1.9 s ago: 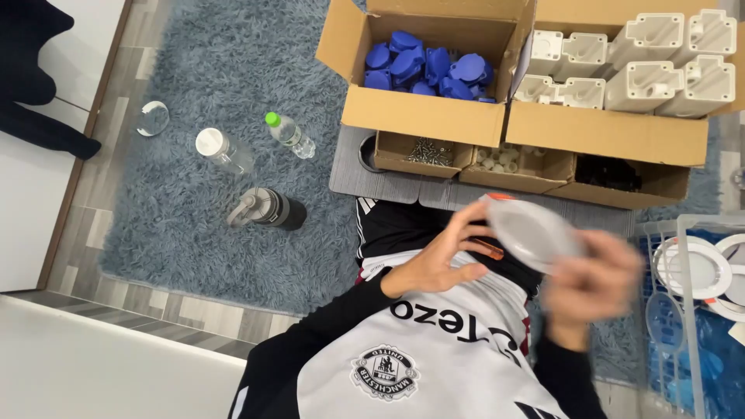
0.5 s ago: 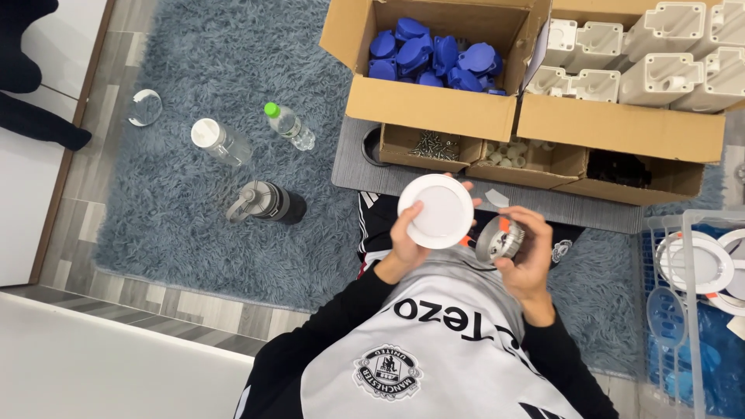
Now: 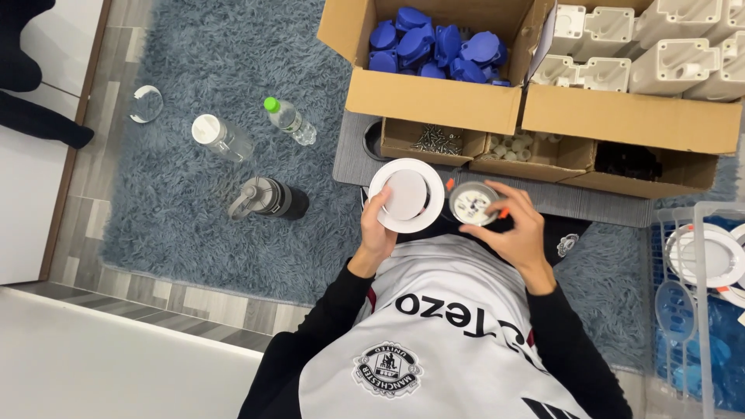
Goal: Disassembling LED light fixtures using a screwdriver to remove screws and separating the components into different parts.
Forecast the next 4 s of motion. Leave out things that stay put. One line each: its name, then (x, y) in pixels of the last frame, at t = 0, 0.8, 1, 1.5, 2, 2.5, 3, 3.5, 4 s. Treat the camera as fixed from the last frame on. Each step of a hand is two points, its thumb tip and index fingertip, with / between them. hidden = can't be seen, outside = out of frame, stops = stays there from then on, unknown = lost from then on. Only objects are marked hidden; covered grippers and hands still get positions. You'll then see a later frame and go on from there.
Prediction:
white trim ring: (406, 196) (422, 201) (425, 198) (451, 194) (461, 199) (468, 221) (473, 211) (446, 166) (434, 63)
frosted diffuser disc: (404, 194) (412, 202) (417, 200) (514, 191) (535, 158) stops
grey LED housing with orange clips: (474, 204) (467, 188) (460, 185) stops
left hand: (386, 190)/(399, 173) (399, 199)/(413, 190) (402, 199)/(413, 191) (443, 209)/(451, 198) (443, 216)/(449, 200) (445, 218)/(447, 213) (449, 225)/(444, 206) (425, 194)/(418, 173) (411, 83)/(417, 58)
right hand: (461, 223)/(489, 212) (455, 209)/(483, 181) (461, 214)/(495, 186) (537, 187)/(544, 185) (489, 214)/(499, 175) (490, 214)/(498, 204) (490, 225)/(500, 214) (482, 259)/(477, 241) (483, 241)/(480, 224)

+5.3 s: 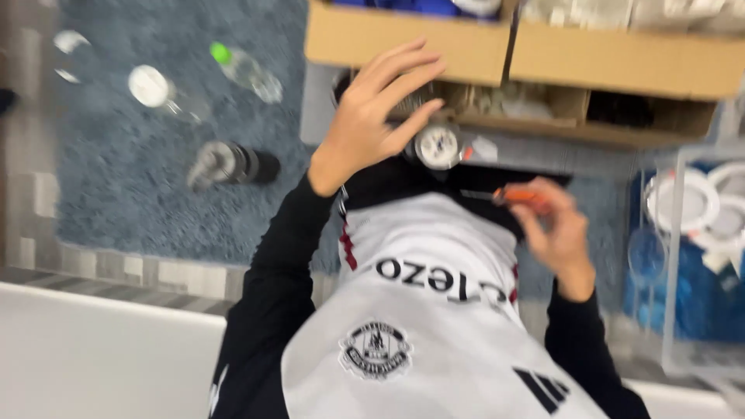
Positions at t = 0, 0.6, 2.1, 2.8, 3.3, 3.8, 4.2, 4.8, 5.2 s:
grey LED housing with orange clips: (438, 147) (447, 145) (459, 198) (467, 200) (467, 203) (472, 197) (456, 101) outside outside
orange-handled screwdriver: (514, 197) (573, 146) (502, 218) (513, 214) (516, 215) (525, 215) (538, 218) (466, 206) (465, 207)
left hand: (437, 105)/(443, 67) (464, 172)/(416, 122) (457, 204)/(459, 181) (460, 210)/(460, 180) (457, 214)/(462, 185) (458, 212)/(460, 181) (444, 136)/(438, 81) outside outside
right hand: (513, 209)/(518, 185) (583, 149)/(648, 135) (472, 214)/(485, 200) (473, 210)/(495, 190) (473, 214)/(496, 195) (480, 206)/(509, 190) (501, 215)/(508, 189) (450, 210)/(458, 200) (448, 210)/(459, 195)

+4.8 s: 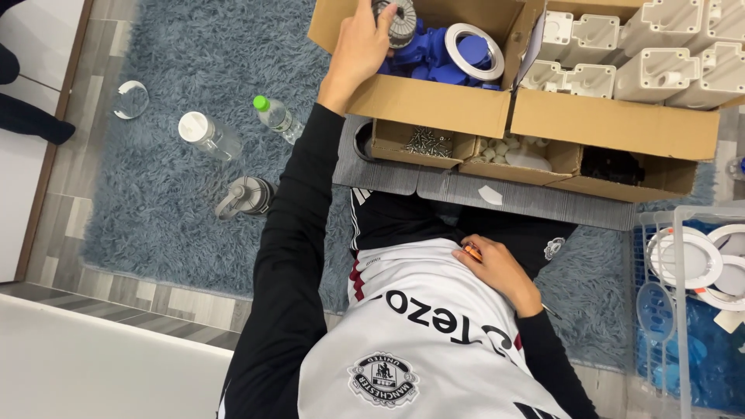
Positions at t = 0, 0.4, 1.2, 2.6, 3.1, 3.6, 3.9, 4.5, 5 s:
orange-handled screwdriver: (471, 251) (469, 253) hidden hidden hidden (457, 270) stops
white trim ring: (724, 285) (724, 285) (724, 285) (724, 285) outside (743, 301) (640, 285) (479, 256) (473, 239)
frosted diffuser disc: (728, 283) (728, 283) (728, 283) (728, 283) outside (744, 301) (640, 285) (477, 257) (472, 240)
grey LED housing with orange clips: hidden hidden hidden hidden hidden hidden (635, 291) (500, 263) (488, 253)
left hand: (392, 12)/outside (391, 22)/(376, 11) (479, 247)/(481, 238) (477, 258)/(471, 245) (478, 261)/(471, 249) (468, 257)/(463, 243) (505, 299)/(514, 266) (496, 296)/(500, 223) (468, 270)/(489, 208)
right hand: (456, 255)/(463, 247) (454, 255)/(464, 242) (443, 263)/(442, 248) outside (718, 281)/(728, 288) outside (672, 297)/(697, 298) (529, 263)/(505, 225) (481, 264)/(488, 228)

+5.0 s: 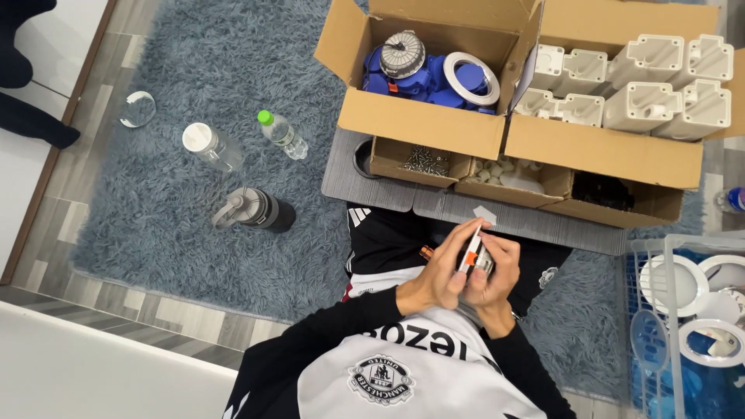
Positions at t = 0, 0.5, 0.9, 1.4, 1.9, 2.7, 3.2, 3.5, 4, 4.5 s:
white trim ring: (468, 250) (427, 237) (433, 234) (453, 242) (469, 241) (460, 247) (462, 251) (464, 245) (458, 229) (471, 59)
frosted diffuser disc: (467, 250) (427, 237) (433, 234) (449, 245) (470, 256) (518, 181) stops
grey LED housing with orange clips: (482, 260) (501, 271) (496, 285) (503, 292) (506, 299) (506, 299) (506, 299) (506, 299) (506, 299) (501, 289)
left hand: (463, 276)/(482, 219) (398, 222)/(442, 198) (408, 227)/(424, 212) (434, 237)/(446, 233) (459, 260)/(464, 239) (445, 253)/(452, 246) (442, 252)/(443, 242) (441, 256)/(440, 244) (436, 248)/(436, 232) (463, 68)/(473, 63)
right hand: (475, 273)/(482, 240) (492, 272)/(492, 248) (479, 291)/(500, 275) (488, 306)/(507, 277) (483, 254)/(480, 239) (473, 241)/(473, 231) (477, 249)/(486, 240) (480, 250)/(491, 239) (484, 261)/(480, 243) (478, 287)/(484, 263)

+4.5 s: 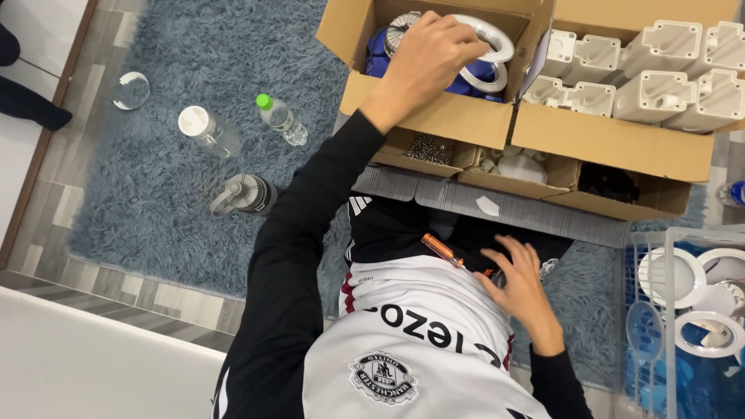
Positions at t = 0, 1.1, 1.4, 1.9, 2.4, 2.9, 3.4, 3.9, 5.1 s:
orange-handled screwdriver: (442, 250) (442, 250) (442, 250) (442, 250) (457, 275) (474, 264) (494, 281) (483, 247) (552, 245)
white trim ring: (480, 38) (481, 61) stops
grey LED housing with orange clips: (501, 279) (477, 286) (454, 279) (432, 234) (436, 225) (436, 213) (436, 215) (448, 235) (477, 229)
left hand: (472, 47)/(482, 43) (477, 299)/(491, 257) (455, 293)/(462, 259) (431, 235)/(434, 208) (423, 230)/(430, 198) (421, 227)/(428, 184) (439, 243)/(435, 189) (452, 260)/(451, 204) (434, 213)/(468, 196)
right hand: (478, 276)/(485, 253) (495, 270)/(492, 266) (492, 240)/(459, 247) (448, 268)/(442, 250) (448, 239)/(449, 231) (443, 230)/(448, 234) (512, 284)/(511, 288) (512, 220)/(493, 226) (529, 238)/(514, 227)

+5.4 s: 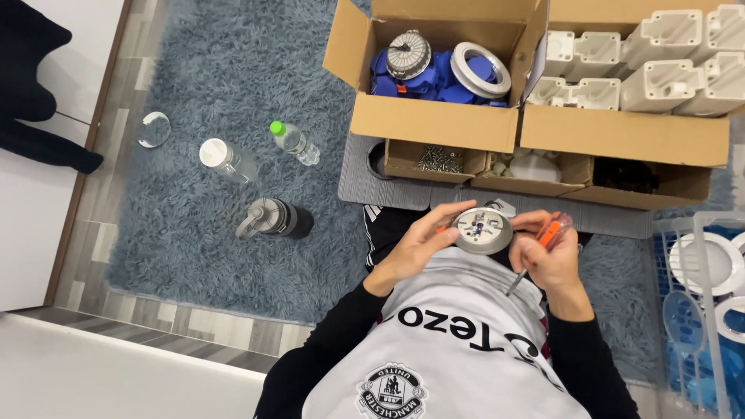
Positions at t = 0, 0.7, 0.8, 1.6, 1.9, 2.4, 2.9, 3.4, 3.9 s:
orange-handled screwdriver: (544, 242) (520, 233) (523, 234) (624, 271) (603, 264) (585, 266) (555, 274) (567, 278) (555, 273)
grey LED housing with orange clips: (482, 229) (467, 227) (459, 221) (442, 207) (443, 209) (447, 212) (448, 210) (461, 219) (455, 216)
left hand: (456, 233)/(472, 202) (447, 233)/(468, 199) (449, 232)/(460, 188) (455, 236)/(431, 181) (458, 237)/(431, 182) (462, 241)/(437, 184) (454, 240)/(446, 184) (469, 246)/(456, 195) (459, 244)/(454, 191)
right hand: (520, 239)/(515, 222) (501, 222)/(495, 206) (507, 228)/(501, 208) (661, 306)/(691, 278) (630, 294)/(663, 269) (605, 288)/(646, 275) (549, 298)/(570, 276) (554, 303)/(609, 268) (552, 297)/(553, 267)

